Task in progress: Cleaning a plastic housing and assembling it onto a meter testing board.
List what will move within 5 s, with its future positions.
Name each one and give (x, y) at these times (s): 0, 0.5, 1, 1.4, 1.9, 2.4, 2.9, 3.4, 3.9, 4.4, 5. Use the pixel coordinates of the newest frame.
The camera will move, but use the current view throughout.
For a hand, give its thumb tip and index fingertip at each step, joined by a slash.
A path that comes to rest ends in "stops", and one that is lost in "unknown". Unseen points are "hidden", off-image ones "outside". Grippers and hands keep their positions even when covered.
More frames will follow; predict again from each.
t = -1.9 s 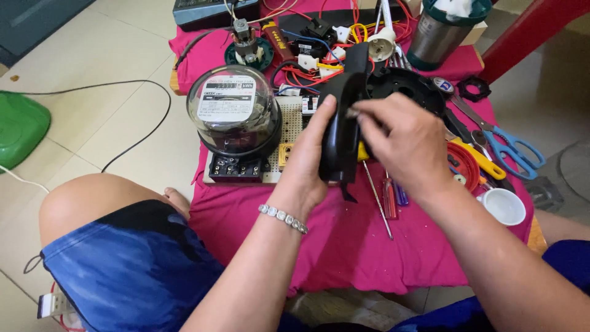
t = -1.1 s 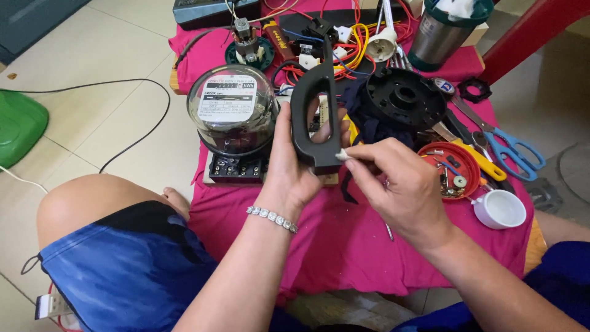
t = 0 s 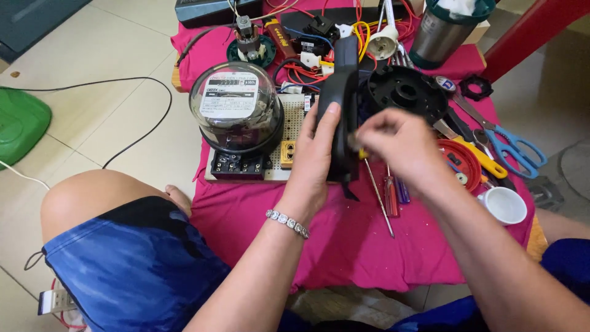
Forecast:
black plastic handle housing: (340, 113) (332, 114) (353, 126) (339, 121) (338, 129) (354, 130) (352, 123) (352, 126) (344, 123) (352, 123) (326, 105)
small white cotton wad: (354, 141) (367, 134) (373, 84) (341, 122) (346, 133) (357, 107) (373, 99) (354, 115) (340, 147) (365, 118) (343, 152)
left hand: (335, 106)/(323, 98) (298, 103)/(325, 106) (327, 110)/(353, 125) (317, 111)/(342, 124) (318, 113)/(339, 131) (332, 124)/(355, 135) (329, 119)/(350, 132) (330, 121)/(355, 128) (321, 120)/(348, 123) (327, 116)/(350, 112) (302, 103)/(318, 93)
right hand: (364, 138)/(360, 131) (372, 128)/(373, 118) (380, 85)/(385, 73) (348, 130)/(348, 122) (359, 133)/(359, 131) (367, 109)/(362, 103) (386, 101)/(385, 96) (363, 121)/(362, 118) (352, 153)/(348, 150) (377, 121)/(378, 121) (354, 156)/(350, 155)

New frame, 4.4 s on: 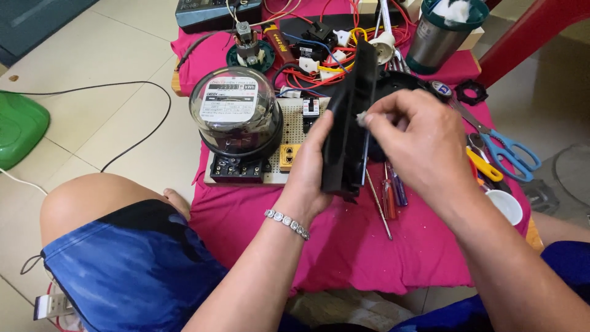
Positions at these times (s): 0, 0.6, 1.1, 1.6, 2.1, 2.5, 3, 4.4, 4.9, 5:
black plastic handle housing: (349, 124) (324, 105) (329, 111) (329, 110) (343, 119) (359, 143) (365, 143) (353, 126) (357, 133) (357, 132)
small white cotton wad: (362, 118) (340, 152) (368, 127) (358, 128) (356, 110) (379, 68) (415, 57) (362, 117) (373, 118) (376, 118)
left hand: (325, 117)/(348, 112) (300, 103)/(316, 93) (303, 111)/(320, 104) (305, 104)/(319, 94) (316, 114)/(346, 129) (338, 126)/(362, 135) (339, 139)/(359, 157) (348, 113)/(332, 106) (343, 110)/(338, 115) (343, 105)/(338, 111)
right hand: (374, 121)/(375, 121) (351, 156)/(347, 155) (376, 130)/(377, 132) (369, 127)/(369, 128) (366, 114)/(367, 111) (389, 77)/(388, 72) (427, 54)/(426, 54) (371, 119)/(375, 111) (363, 116)/(371, 116) (363, 110)/(373, 109)

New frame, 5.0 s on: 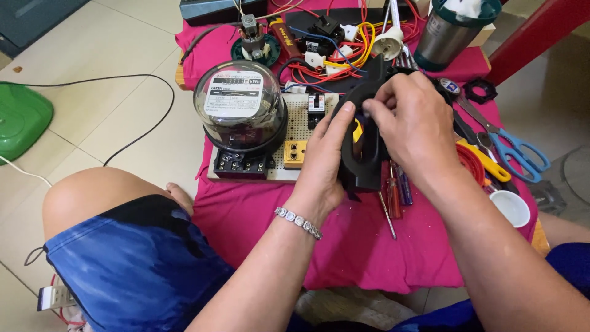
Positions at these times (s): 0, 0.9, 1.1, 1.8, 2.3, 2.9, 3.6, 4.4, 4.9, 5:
black plastic handle housing: (363, 129) (354, 117) (367, 120) (368, 106) (384, 103) (374, 100) (370, 102) (373, 98) (373, 96) (368, 95)
small white cotton wad: (383, 115) (403, 118) (427, 129) (451, 88) hidden hidden (358, 119) hidden hidden hidden
left hand: (350, 101)/(344, 107) (343, 92)/(327, 100) (365, 92)/(336, 109) (311, 118)/(345, 117) (330, 106)/(354, 114) (318, 104)/(343, 114) (313, 104)/(340, 113) (318, 92)/(343, 104) (314, 99)/(342, 107) (309, 99)/(336, 108)
right hand: (369, 107)/(380, 105) (410, 117)/(410, 115) (427, 127)/(422, 129) (457, 95)/(467, 94) (376, 120)/(368, 124) (361, 128)/(358, 116) (362, 127)/(359, 123) (371, 117)/(366, 112) (356, 121)/(349, 119) (350, 125)/(345, 121)

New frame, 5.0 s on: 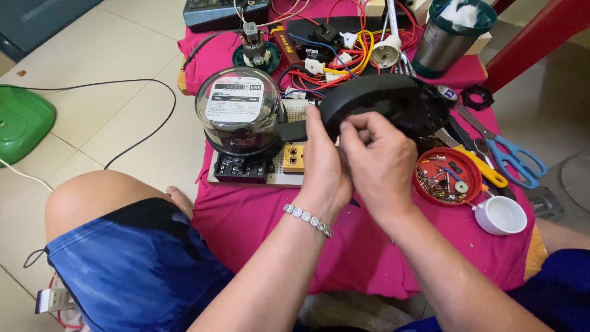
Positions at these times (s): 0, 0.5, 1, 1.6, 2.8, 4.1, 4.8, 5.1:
black plastic handle housing: (366, 101) (353, 102) (349, 103) (348, 102) (323, 98) (340, 102) (334, 84) (332, 80)
left hand: (308, 105)/(335, 114) (301, 91)/(328, 105) (300, 88)/(324, 109) (296, 86)/(324, 108) (297, 79)/(300, 98) (321, 86)/(320, 103) (360, 99)/(326, 89) (351, 111)/(327, 95)
right hand: (348, 130)/(343, 127) (371, 128)/(369, 120) (374, 133)/(372, 119) (377, 137)/(369, 118) (364, 116)/(368, 110) (373, 107)/(383, 112) (373, 110)/(382, 111) (354, 127)/(358, 125)

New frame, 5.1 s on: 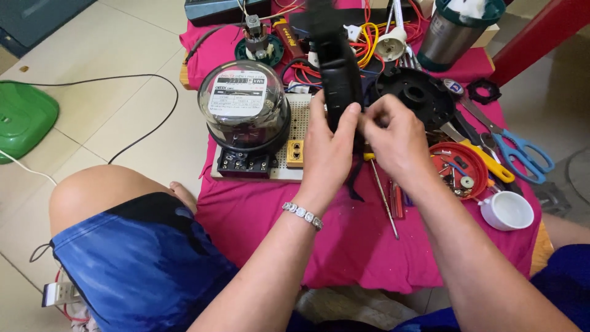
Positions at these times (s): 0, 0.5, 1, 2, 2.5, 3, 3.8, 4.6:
black plastic handle housing: (337, 74) (335, 89) (348, 102) (345, 119) (343, 133) (346, 146) (338, 144) (348, 149)
small white cotton wad: (366, 109) (348, 120) (375, 73) (366, 85) (347, 102) (339, 91) (331, 117) (366, 101)
left hand: (357, 106)/(333, 89) (323, 103)/(323, 86) (328, 113)/(333, 93) (334, 112)/(358, 113) (346, 121)/(364, 117) (359, 127)/(370, 119) (361, 139)/(368, 142) (347, 139)/(355, 126)
right hand: (360, 123)/(363, 121) (353, 127)/(356, 126) (378, 72)/(387, 75) (379, 83)/(372, 74) (356, 103)/(356, 102) (353, 96)/(353, 88) (348, 126)/(336, 119) (382, 106)/(367, 97)

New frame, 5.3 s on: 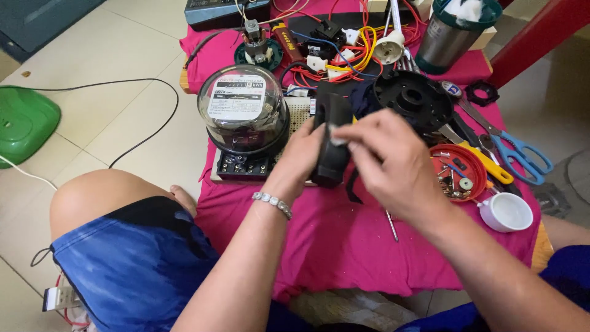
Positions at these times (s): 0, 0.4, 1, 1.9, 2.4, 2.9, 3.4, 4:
black plastic handle housing: (331, 136) (359, 150) (331, 127) (328, 119) (333, 115) (348, 132) (353, 136) (332, 114)
small white cotton wad: (336, 136) (370, 97) (339, 154) (358, 154) (348, 154) (364, 111) (372, 118) (347, 154)
left hand: (323, 127)/(330, 122) (352, 138)/(355, 114) (318, 121)/(326, 118) (310, 113)/(315, 107) (315, 110)/(314, 101) (338, 117)/(351, 130) (338, 121)/(355, 127) (316, 110)/(315, 95)
right hand: (355, 149)/(339, 136) (383, 107)/(370, 97) (362, 161)/(341, 151) (372, 157)/(357, 156) (363, 159)/(346, 154) (385, 119)/(368, 107) (392, 121)/(374, 113) (365, 155)/(348, 147)

